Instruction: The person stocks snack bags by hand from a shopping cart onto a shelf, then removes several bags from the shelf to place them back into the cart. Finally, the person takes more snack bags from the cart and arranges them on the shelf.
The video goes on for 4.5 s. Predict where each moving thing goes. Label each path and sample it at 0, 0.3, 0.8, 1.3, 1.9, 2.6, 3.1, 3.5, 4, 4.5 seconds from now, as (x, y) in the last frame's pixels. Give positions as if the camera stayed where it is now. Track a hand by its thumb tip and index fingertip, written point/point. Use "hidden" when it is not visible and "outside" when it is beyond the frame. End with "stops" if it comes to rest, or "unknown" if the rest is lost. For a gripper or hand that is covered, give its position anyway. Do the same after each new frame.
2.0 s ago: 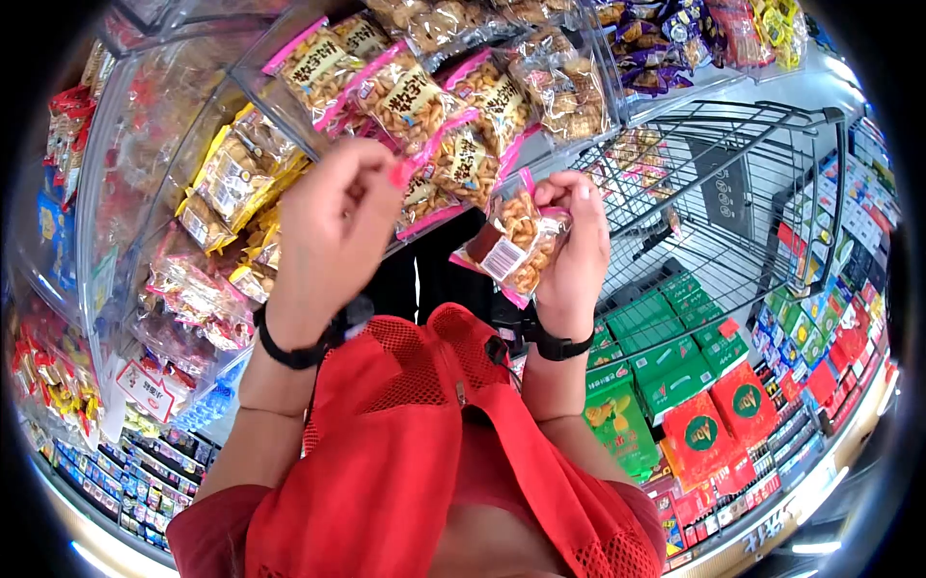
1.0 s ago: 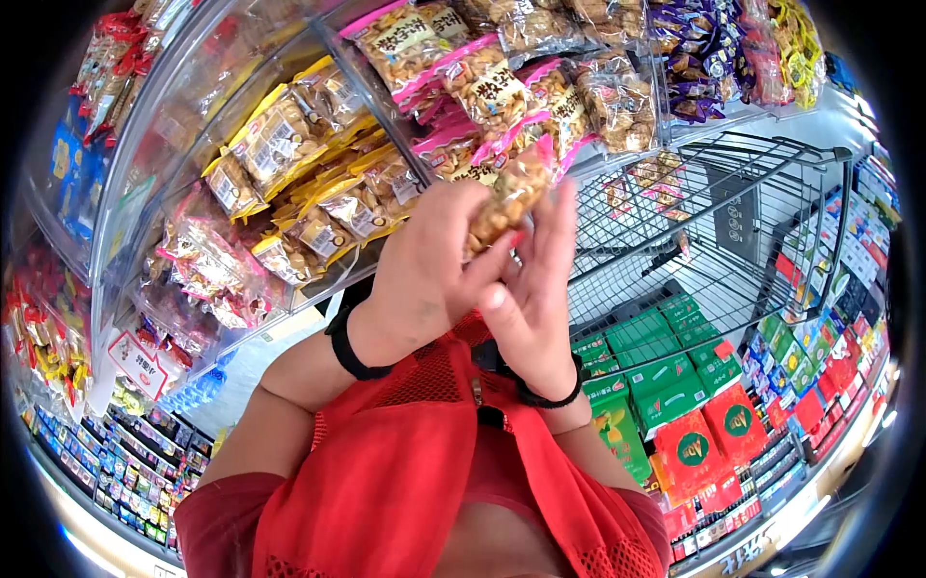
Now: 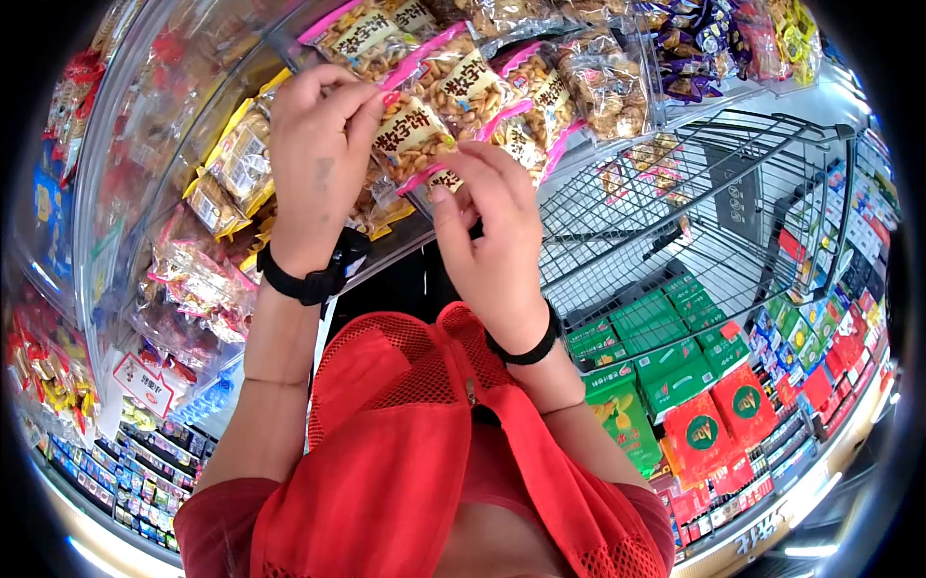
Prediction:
pink-edged cracker bag: hidden hidden hidden (661, 179) (608, 293) (505, 226) (461, 293) (429, 286) (379, 256) (344, 124)
pink-edged cracker bag: hidden hidden hidden hidden hidden (682, 251) (576, 191) (460, 219) (424, 172) (422, 11)
left hand: (375, 102)/(369, 93) (431, 116)/(402, 51) (553, 157)/(566, 81) (630, 286)/(652, 255) (611, 306)/(619, 268) (490, 223)/(487, 187) (445, 295)/(460, 256) (408, 297)/(411, 260) (350, 254)/(359, 217) (303, 123)/(305, 114)
right hand: (441, 197)/(453, 161) (472, 218)/(480, 192) (693, 254)/(708, 250) (668, 185)/(668, 190) (667, 244)/(653, 241) (680, 257)/(691, 243) (596, 201)/(589, 166) (460, 225)/(470, 186) (411, 242)/(442, 172) (437, 37)/outside

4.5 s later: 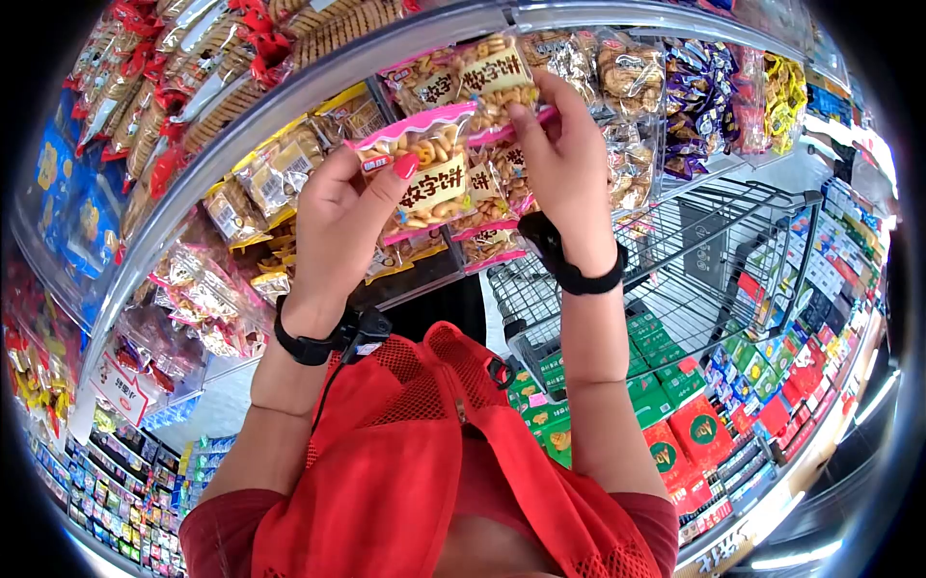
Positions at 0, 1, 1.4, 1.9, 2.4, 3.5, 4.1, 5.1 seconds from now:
pink-edged cracker bag: (420, 171) (418, 102) (434, 81) stops
pink-edged cracker bag: hidden hidden hidden hidden hidden (638, 250) (569, 451) (489, 458)
pink-edged cracker bag: hidden hidden hidden hidden hidden (624, 253) (559, 456) (461, 479)
left hand: (401, 167)/(394, 155) (374, 102)/(351, 79) (418, 148)/(401, 92) (463, 134)/(467, 75) (653, 322)/(661, 281) (560, 322)/(566, 301) (545, 471)/(577, 443) (455, 497)/(467, 459)
right hand: (520, 114)/(538, 78) (460, 172)/(462, 111) (479, 179)/(498, 121) (620, 300)/(641, 279) (646, 329)/(660, 322) (630, 261)/(624, 257) (579, 455)/(582, 442) (491, 476)/(492, 447)

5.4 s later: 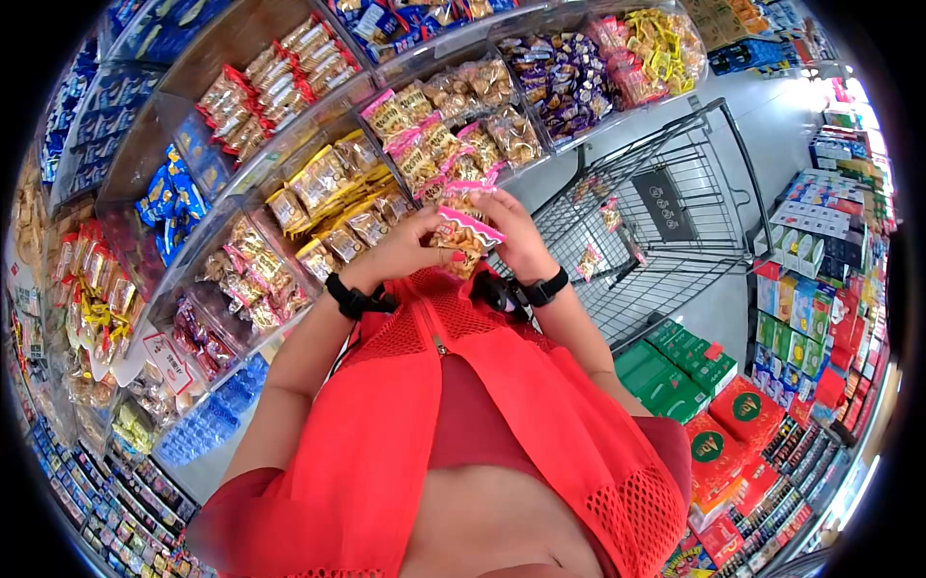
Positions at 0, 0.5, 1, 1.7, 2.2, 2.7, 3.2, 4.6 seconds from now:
pink-edged cracker bag: (467, 202) (446, 161) (475, 137) stops
pink-edged cracker bag: (462, 240) (433, 202) (369, 196) (376, 194) (418, 181) (413, 184) (441, 181) (459, 174)
left hand: (456, 256)/(459, 232) (431, 216)/(440, 195) (368, 202)/(374, 186) (373, 195)/(379, 187) (411, 174)/(418, 171) (405, 176)/(413, 176) (425, 183)/(434, 179) (433, 208)/(437, 174)
right hand: (476, 194)/(466, 196) (453, 196)/(445, 180) (485, 150)/(491, 140) (482, 149)/(493, 122) (470, 198)/(482, 188) (468, 193)/(484, 190) (467, 191)/(468, 197) (508, 193)/(514, 195)

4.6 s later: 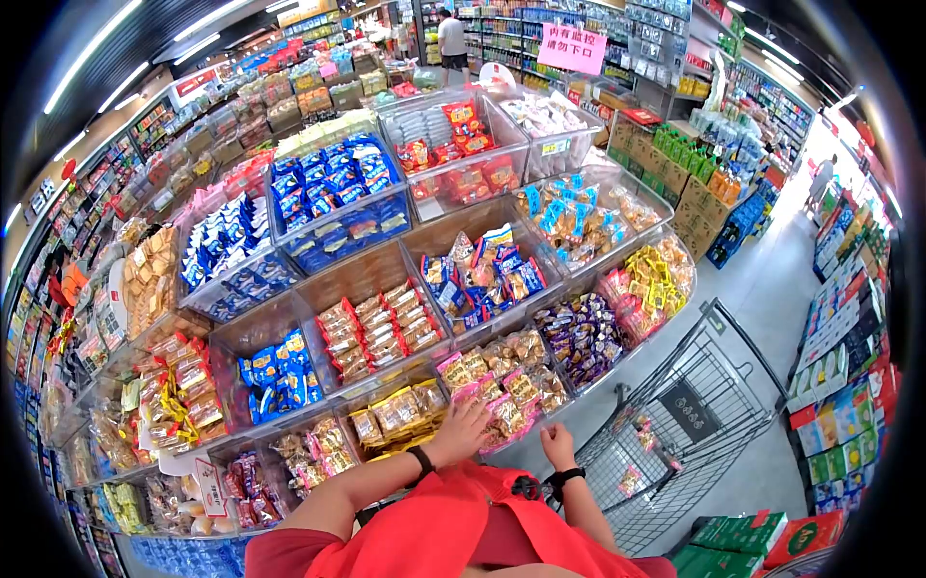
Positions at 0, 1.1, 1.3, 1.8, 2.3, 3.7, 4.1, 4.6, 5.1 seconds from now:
pink-edged cracker bag: (632, 481) (632, 481) (632, 481) (628, 480) (652, 466) (560, 478) (526, 450) (512, 392) (492, 385)
pink-edged cracker bag: (674, 464) (674, 464) (674, 464) (674, 464) (665, 459) (539, 458) (480, 437) (452, 425) (439, 411)
gray wire shopping cart: (668, 441) (661, 448) (663, 450) (657, 473) (632, 433) stops
left hand: (486, 436)/(491, 412) (460, 480)/(466, 471) (521, 491)/(530, 489) (568, 529)/(577, 518) (558, 536)/(567, 528) (539, 468)/(540, 460) (477, 451)/(472, 432) (446, 441)/(440, 420) (435, 424)/(428, 402)
right hand: (542, 429)/(547, 431) (572, 521)/(576, 520) (594, 531)/(598, 529) (621, 492)/(631, 496) (648, 466)/(650, 469) (564, 480)/(557, 475) (520, 458)/(527, 444) (518, 400)/(522, 394) (501, 387)/(507, 376)

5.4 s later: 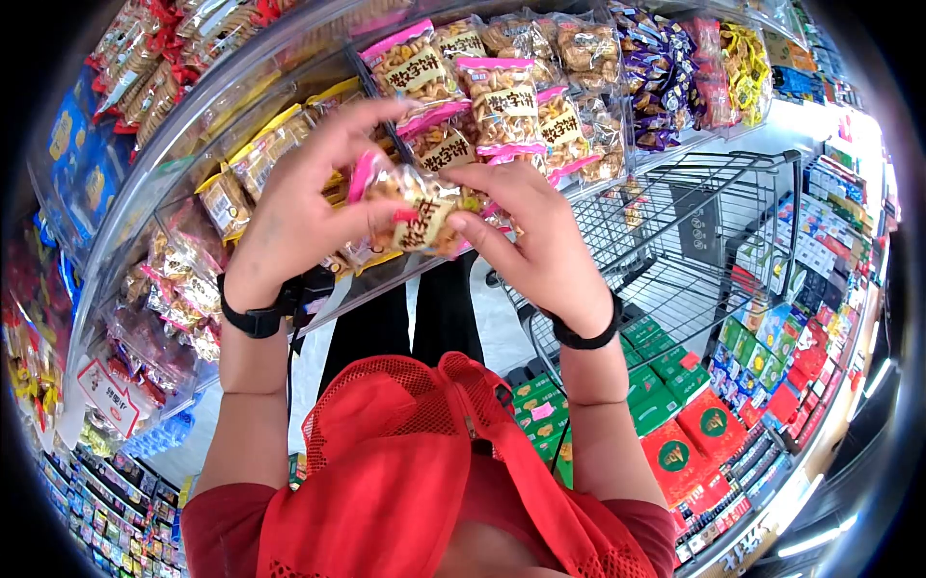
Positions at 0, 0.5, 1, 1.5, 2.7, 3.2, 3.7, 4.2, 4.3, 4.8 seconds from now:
pink-edged cracker bag: (417, 207) (471, 51) (490, 53) stops
pink-edged cracker bag: hidden hidden hidden hidden (626, 185) (638, 249) (562, 300) (442, 140) (445, 149) (453, 152)
pink-edged cracker bag: hidden hidden hidden hidden (641, 189) (664, 256) (604, 347) (557, 289) (553, 275) (548, 259)
left hand: (389, 193)/(397, 131) (455, 118)/(454, 54) (498, 124)/(501, 62) (500, 148)/(543, 96) (590, 255)/(605, 241) (595, 281)/(604, 272) (574, 312)/(567, 273) (433, 163)/(405, 116) (433, 154)/(406, 109) (452, 167)/(458, 116)
right hand: (459, 218)/(462, 172) (510, 70)/(516, 50) (637, 199)/(652, 183) (650, 297)/(655, 291) (636, 196)/(641, 188) (663, 259)/(656, 251) (610, 353)/(598, 314) (577, 291)/(571, 259) (585, 282)/(573, 251) (577, 258)/(570, 232)

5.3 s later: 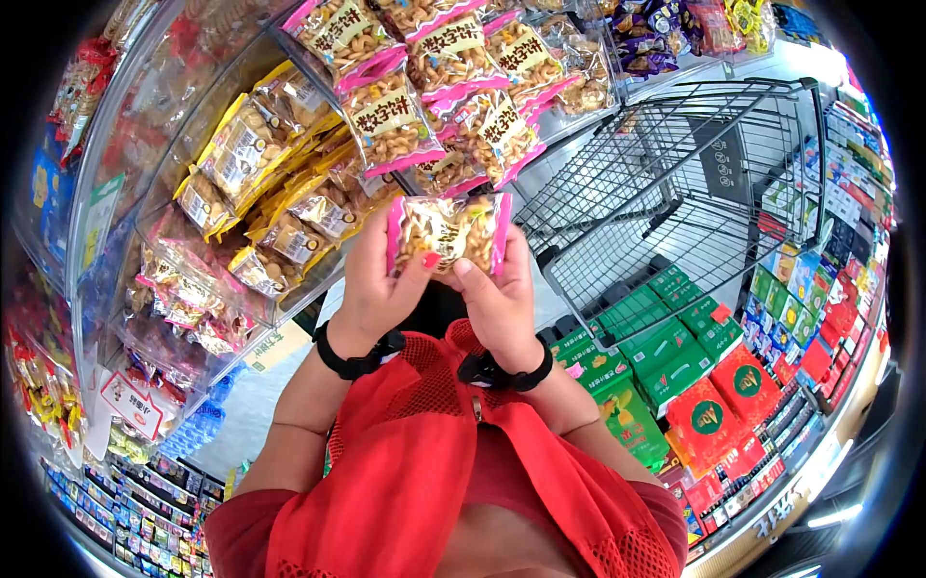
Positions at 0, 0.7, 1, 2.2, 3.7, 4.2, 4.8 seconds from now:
pink-edged cracker bag: (449, 236) (527, 45) (528, 42) (515, 37) stops
pink-edged cracker bag: (629, 123) (629, 123) (629, 123) (629, 123) (629, 123) (636, 121) (642, 241)
left hand: (437, 256)/(410, 200) (409, 127)/(368, 70) (406, 119)/(357, 70) (552, 69)/(559, 17) (502, 180)/(500, 101) (567, 269)/(555, 219) (521, 312)/(529, 269)
right hand: (460, 263)/(482, 214) (561, 71)/(570, 38) (556, 60)/(562, 33) (592, 105)/(590, 76) (695, 203)/(720, 191) (633, 127)/(636, 129) (638, 268)/(646, 249)

